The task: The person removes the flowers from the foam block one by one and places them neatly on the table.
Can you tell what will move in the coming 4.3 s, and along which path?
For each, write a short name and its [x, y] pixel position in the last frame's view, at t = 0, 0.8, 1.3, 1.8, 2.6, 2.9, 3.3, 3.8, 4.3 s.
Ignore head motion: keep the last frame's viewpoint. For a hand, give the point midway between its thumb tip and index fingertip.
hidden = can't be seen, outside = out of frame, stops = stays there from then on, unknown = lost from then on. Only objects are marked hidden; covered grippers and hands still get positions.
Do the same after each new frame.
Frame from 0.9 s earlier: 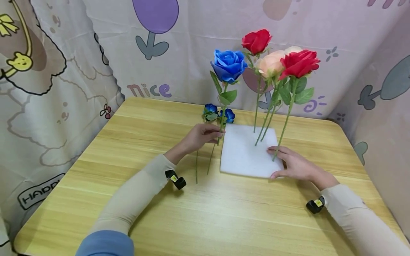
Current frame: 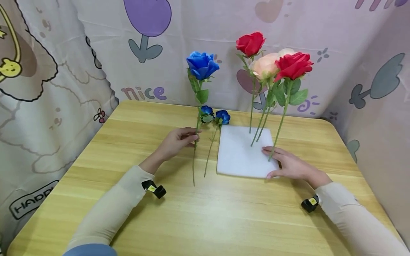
large blue rose: [201, 96] [189, 102] [184, 108] [183, 114] [185, 122] [187, 125] [188, 127] [187, 131] [190, 133]
left hand: [194, 135] [180, 141] [174, 146] [173, 150] [174, 154] [175, 157] [175, 158] [175, 159] [178, 161]

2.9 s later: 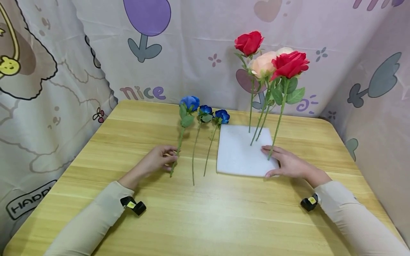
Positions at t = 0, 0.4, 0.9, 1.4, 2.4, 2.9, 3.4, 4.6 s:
large blue rose: [186, 123] [186, 126] [186, 129] stops
left hand: [174, 156] [174, 157] [174, 158] [177, 160] [181, 150] [195, 145] [210, 136] [234, 123]

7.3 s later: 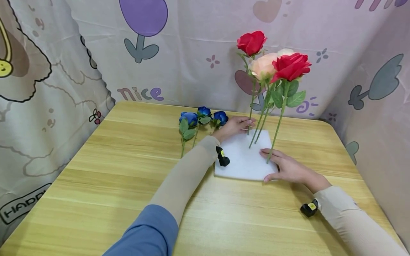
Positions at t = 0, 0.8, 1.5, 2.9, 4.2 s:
smaller red rose: [253, 80] [256, 78] [253, 63] [238, 56] [205, 56]
left hand: [251, 121] [251, 120] [251, 112] [233, 105] [203, 113]

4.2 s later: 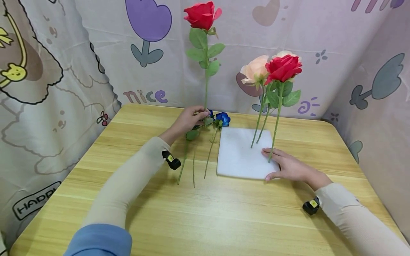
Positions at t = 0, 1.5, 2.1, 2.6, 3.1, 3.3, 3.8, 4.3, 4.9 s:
smaller red rose: [206, 60] [172, 79] [168, 98] [167, 110] [167, 122] [168, 126] [171, 132] [173, 134] [176, 136]
left hand: [205, 113] [164, 126] [155, 139] [153, 151] [153, 159] [154, 161] [156, 165] [157, 167] [159, 169]

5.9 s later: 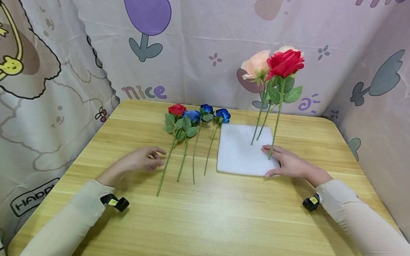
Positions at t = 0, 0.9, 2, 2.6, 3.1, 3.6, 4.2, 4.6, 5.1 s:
left hand: [159, 160] [184, 147] [217, 135] [235, 131] [245, 131] [249, 130] [252, 131] stops

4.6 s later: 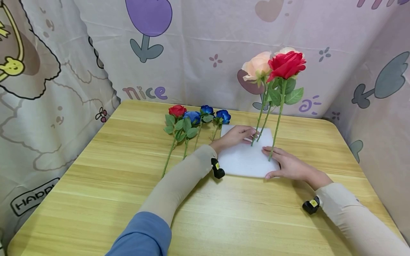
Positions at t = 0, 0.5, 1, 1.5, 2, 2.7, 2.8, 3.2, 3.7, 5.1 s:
peach rose: [266, 92] [268, 92] [268, 93] [267, 91] [264, 89] [261, 80] [258, 79] [249, 76] [241, 77] [206, 80]
left hand: [254, 133] [255, 133] [256, 135] [255, 135] [255, 134] [253, 126] [252, 126] [245, 121] [234, 121] [197, 126]

